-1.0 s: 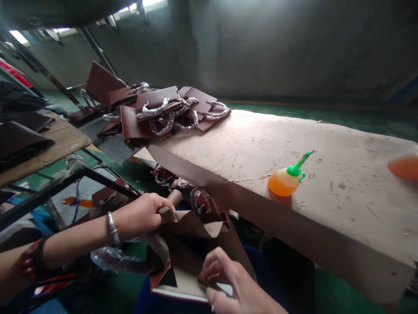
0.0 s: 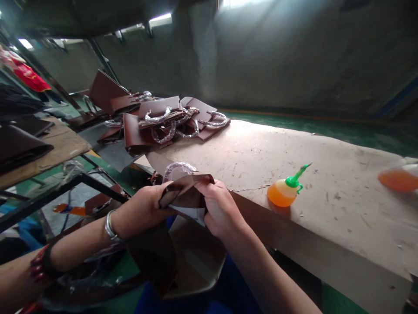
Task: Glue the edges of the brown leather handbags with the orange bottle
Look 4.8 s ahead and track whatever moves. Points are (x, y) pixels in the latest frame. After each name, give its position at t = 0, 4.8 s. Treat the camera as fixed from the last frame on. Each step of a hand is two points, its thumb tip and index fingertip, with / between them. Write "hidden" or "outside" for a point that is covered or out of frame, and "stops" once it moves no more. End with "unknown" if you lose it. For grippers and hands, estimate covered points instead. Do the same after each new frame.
brown leather handbag: (180, 235) (288, 148)
orange glue bottle with green nozzle: (282, 193) outside
large beige paper sheet: (294, 183) outside
left hand: (182, 209)/(180, 203) outside/(409, 264)
right hand: (190, 175)/(186, 178) outside

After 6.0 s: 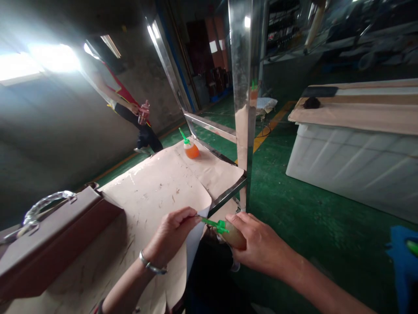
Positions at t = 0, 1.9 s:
orange glue bottle with green nozzle: (234, 235) (217, 243)
right hand: (236, 245)/(223, 220) (217, 260)/(205, 229)

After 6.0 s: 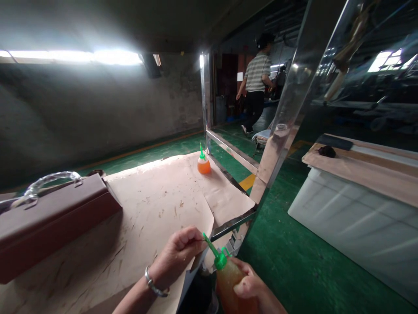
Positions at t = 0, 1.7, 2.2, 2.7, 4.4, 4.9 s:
orange glue bottle with green nozzle: (232, 286) hidden hidden hidden (137, 313) (133, 307)
large beige paper sheet: (144, 231) (130, 241) stops

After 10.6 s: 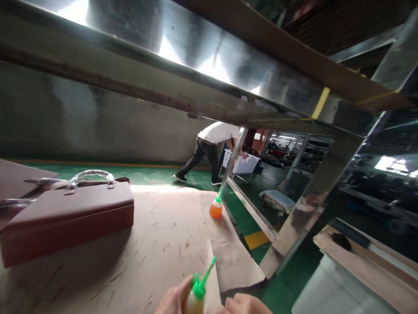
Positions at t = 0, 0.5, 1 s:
large beige paper sheet: (137, 257) (152, 249) (147, 254)

